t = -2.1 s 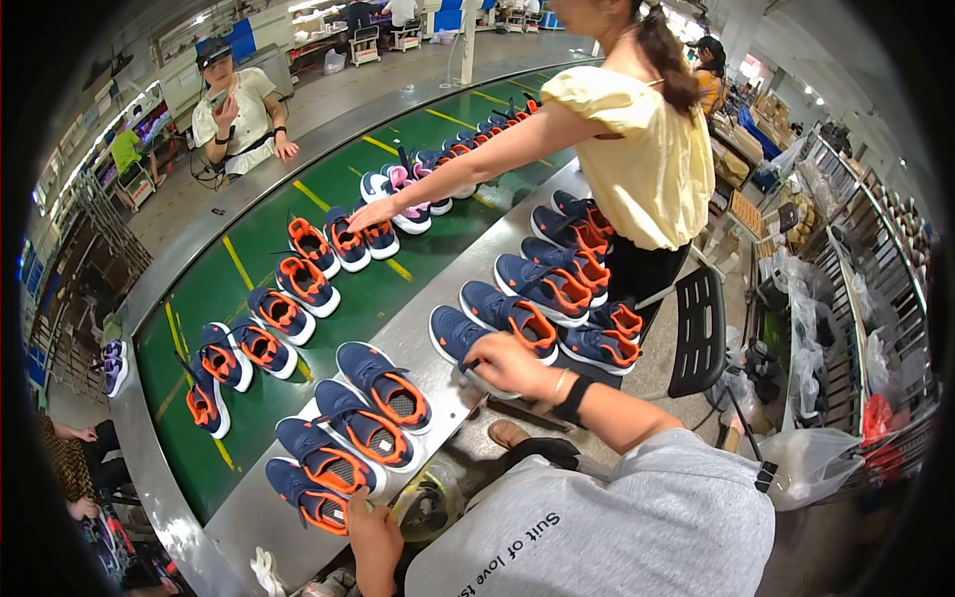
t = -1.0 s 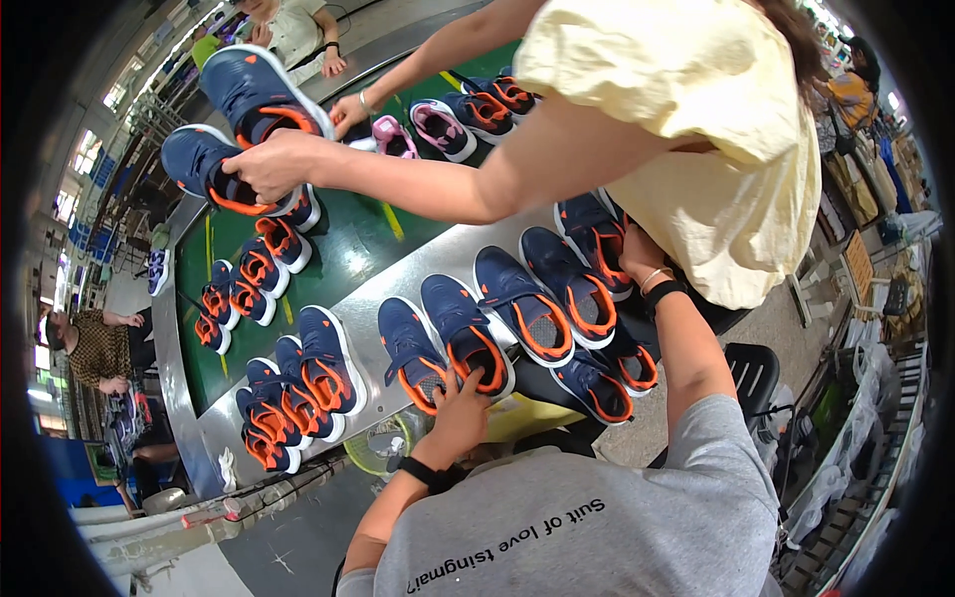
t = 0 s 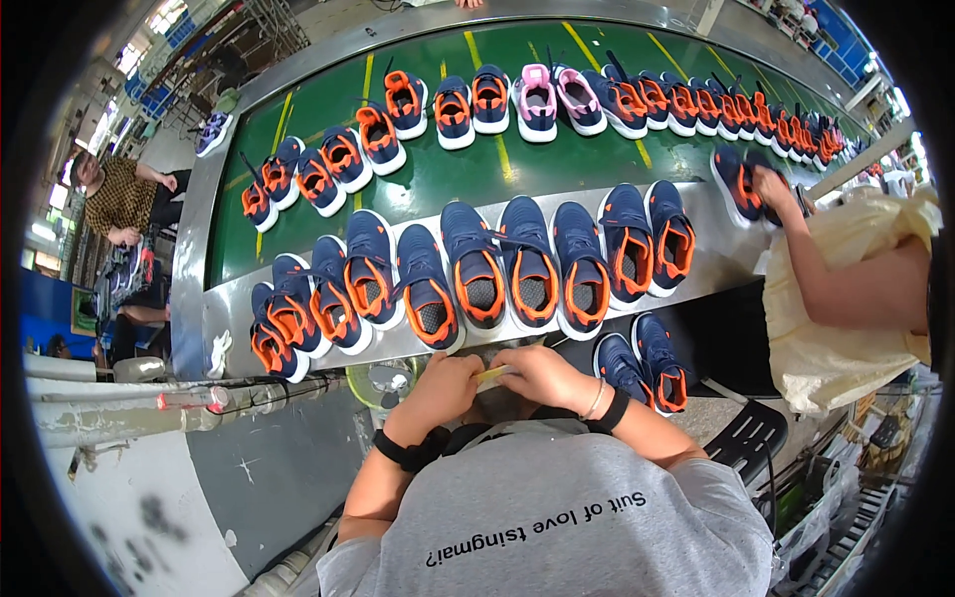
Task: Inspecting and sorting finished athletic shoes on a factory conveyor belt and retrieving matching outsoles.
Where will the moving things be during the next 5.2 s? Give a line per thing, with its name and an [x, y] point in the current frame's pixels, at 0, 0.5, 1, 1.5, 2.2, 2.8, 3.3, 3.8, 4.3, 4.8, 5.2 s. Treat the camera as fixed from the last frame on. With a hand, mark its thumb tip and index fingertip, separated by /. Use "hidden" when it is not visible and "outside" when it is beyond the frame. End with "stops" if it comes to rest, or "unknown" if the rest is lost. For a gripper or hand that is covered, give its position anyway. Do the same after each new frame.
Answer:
yellow sticker backing sheet: [489, 376] [484, 392] [491, 397] [458, 406] [323, 349] stops
left hand: [476, 377]/[475, 373] [471, 380]/[471, 369] [485, 375]/[482, 374] [449, 377]/[450, 375] [415, 365]/[424, 353] [416, 373]/[417, 370] [421, 376]/[424, 369] [410, 372]/[412, 369] stops
right hand: [503, 382]/[497, 363] [509, 364]/[507, 353] [509, 376]/[505, 369] [477, 380]/[472, 374] [451, 321]/[455, 318] [447, 329]/[453, 328] [443, 318]/[451, 316] [440, 313]/[446, 311] [448, 318]/[457, 316] [443, 320]/[453, 316] [440, 322]/[449, 312]

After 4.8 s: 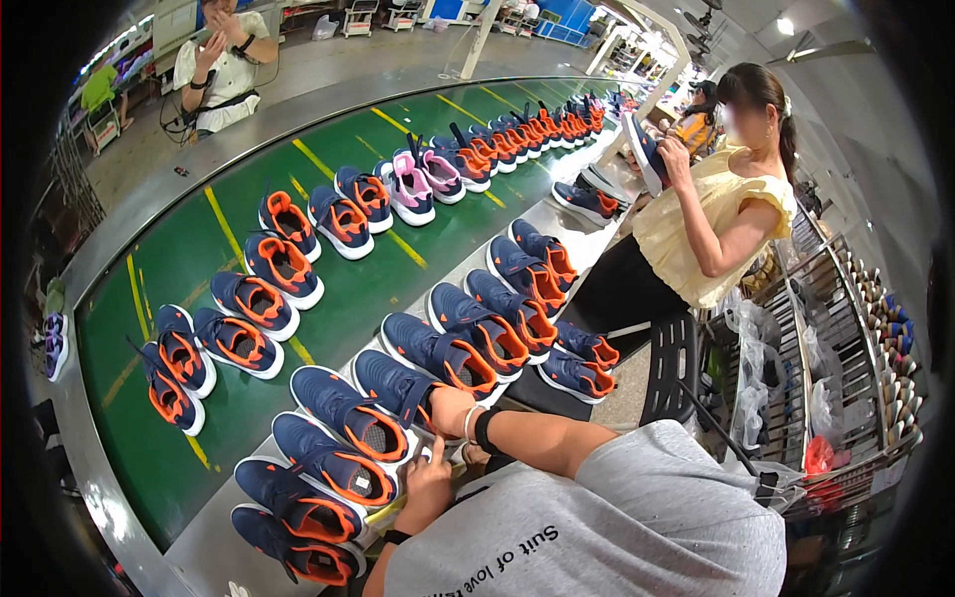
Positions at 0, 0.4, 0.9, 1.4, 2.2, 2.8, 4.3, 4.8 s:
yellow sticker backing sheet: [385, 515] [385, 515] [385, 515] [514, 434] [517, 409] [506, 419] [503, 407] [528, 398]
left hand: [443, 471]/[440, 473] [438, 475]/[435, 476] [443, 471]/[444, 469] [502, 429]/[494, 433] [461, 448]/[442, 442] [451, 445]/[433, 429] [485, 414]/[472, 397] [514, 387]/[512, 377]
right hand: [437, 419]/[439, 412] [436, 422]/[434, 410] [458, 417]/[452, 405] [518, 429]/[502, 414] [538, 363]/[532, 361] [545, 378]/[537, 356] [573, 392]/[564, 380] [595, 394]/[587, 385]

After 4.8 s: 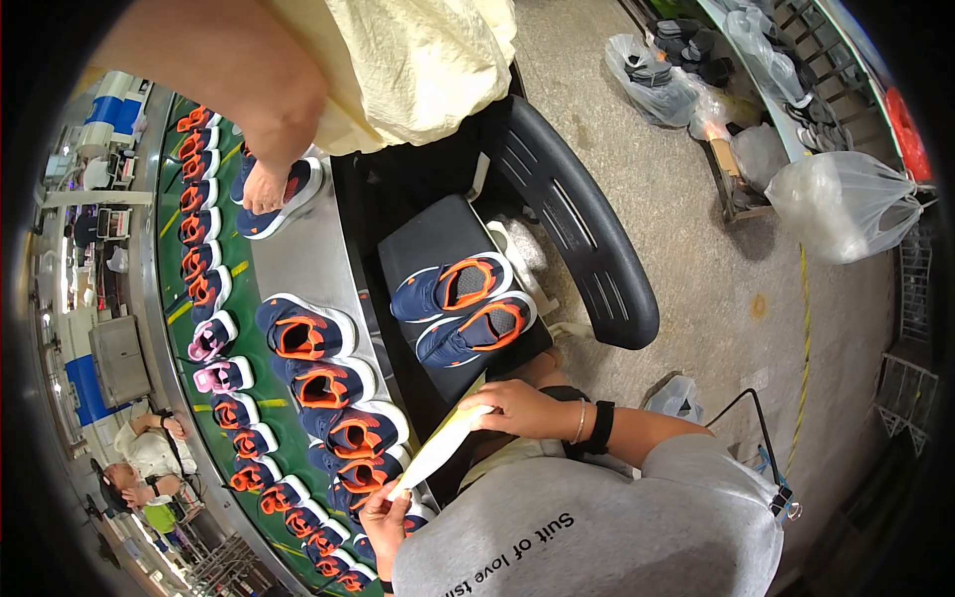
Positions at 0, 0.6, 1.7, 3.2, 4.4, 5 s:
yellow sticker backing sheet: [443, 440] [446, 442] [452, 504] [437, 495] [452, 517] [451, 518]
left hand: [405, 495]/[397, 485] [410, 480]/[405, 481] [429, 514]/[435, 504] [424, 499]/[423, 485] [425, 532]/[428, 524] [423, 533]/[426, 524]
right hand: [475, 424]/[464, 406] [481, 398]/[482, 390] [424, 511]/[419, 509] [405, 504]/[403, 501] [405, 435]/[410, 426] [401, 443]/[406, 434]

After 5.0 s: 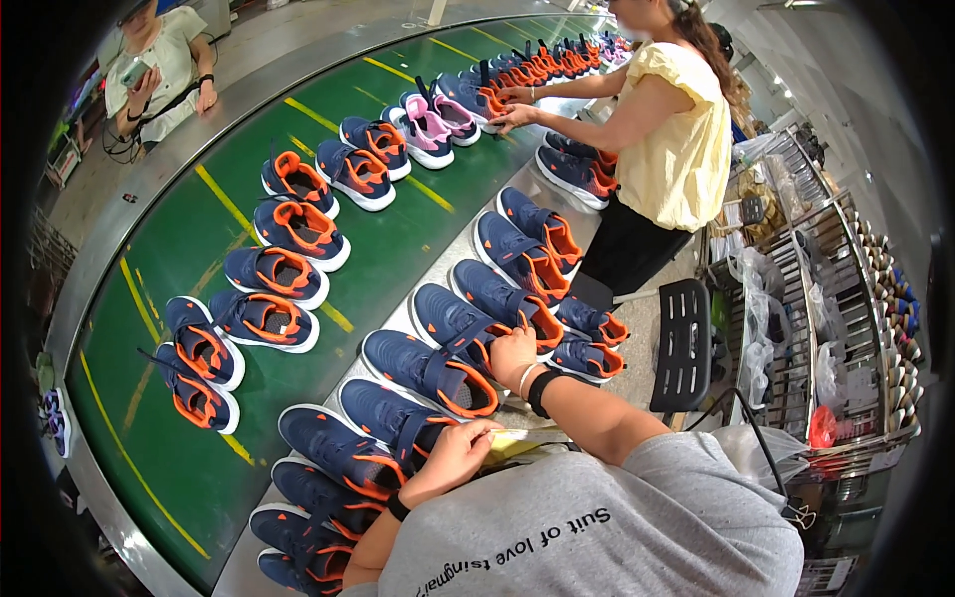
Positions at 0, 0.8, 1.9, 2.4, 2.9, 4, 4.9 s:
yellow sticker backing sheet: [515, 443] [548, 388] [549, 404] [555, 395] [534, 407] [568, 400] [575, 399]
left hand: [490, 436]/[499, 429] [531, 373]/[534, 369] [529, 385]/[538, 388] [537, 390]/[539, 388] [515, 408]/[520, 405] [556, 388]/[556, 385] [558, 370]/[560, 372]
right hand: [499, 357]/[502, 357] [556, 369]/[551, 363] [561, 385]/[559, 379] [536, 337]/[539, 335] [527, 348]/[529, 342] [580, 381]/[578, 378] [589, 369]/[584, 364]

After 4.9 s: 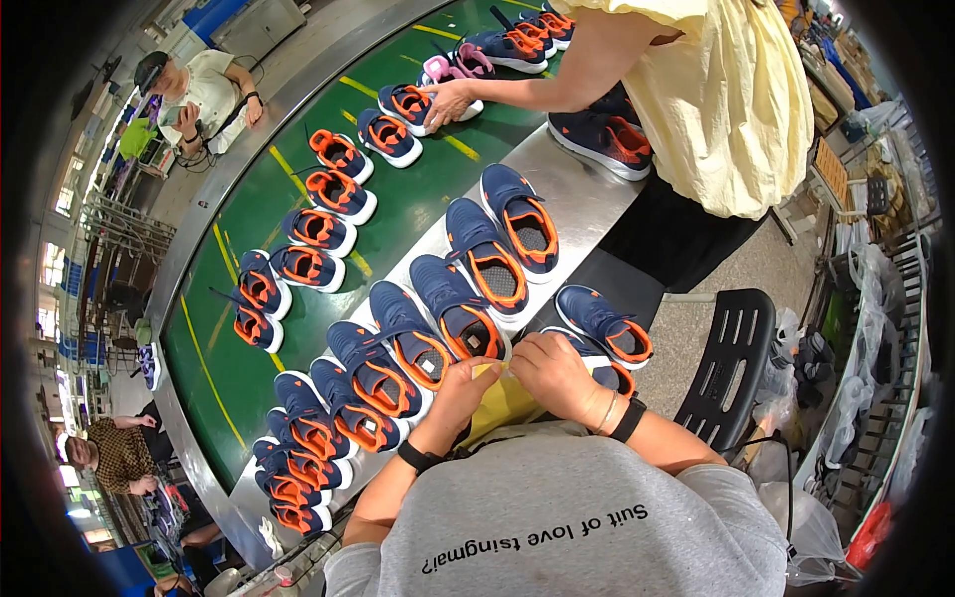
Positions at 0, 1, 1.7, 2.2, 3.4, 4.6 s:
yellow sticker backing sheet: [500, 400] [491, 407] [471, 406] [489, 405] [508, 453] [474, 424]
left hand: [498, 364]/[507, 365] [450, 390]/[464, 389] [432, 387]/[446, 390] [443, 394]/[455, 393] [514, 427]/[512, 423] [565, 426]/[569, 415]
right hand: [524, 375]/[518, 367] [518, 284]/[523, 285] [526, 290]/[542, 286] [505, 295]/[511, 286] [532, 428]/[532, 426] [591, 412]/[593, 408]

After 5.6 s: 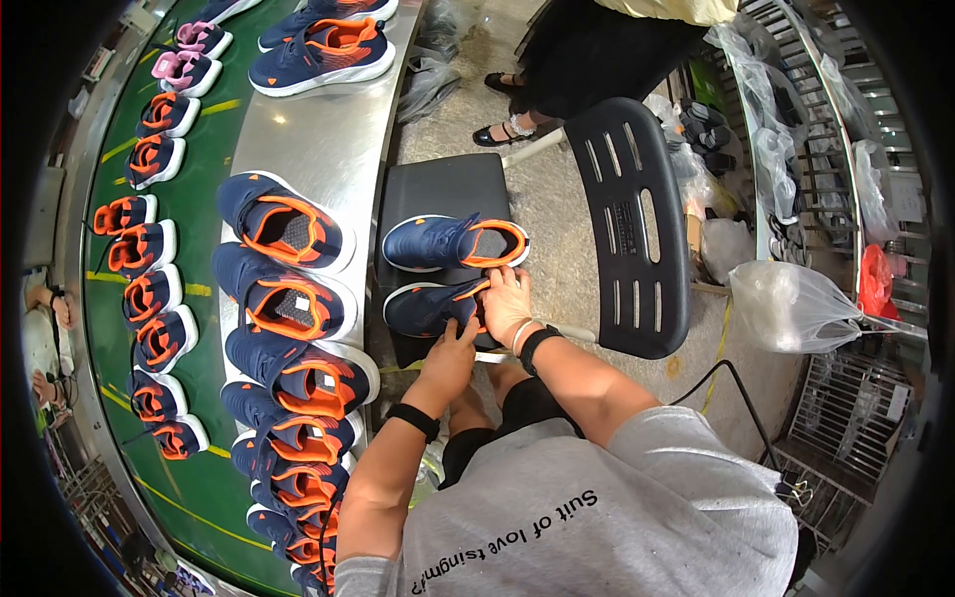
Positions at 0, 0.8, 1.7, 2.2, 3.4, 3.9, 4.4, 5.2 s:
navy sneaker with orange lining: [301, 373] [301, 373] [301, 373] [301, 373] [286, 461] [302, 473] [307, 498] [310, 491]
left hand: [468, 356]/[465, 349] [465, 366]/[463, 362] [472, 361]/[469, 359] [471, 364]/[465, 363] [309, 460]/[279, 459] [270, 463]/[270, 458] [270, 478]/[273, 472] [273, 477]/[276, 470]
right hand: [485, 303]/[485, 298] [491, 303]/[490, 293] [490, 302]/[490, 288] [506, 302]/[503, 299] [391, 470]/[383, 464] [368, 492]/[364, 488] [371, 535]/[364, 531] [376, 529]/[368, 525]

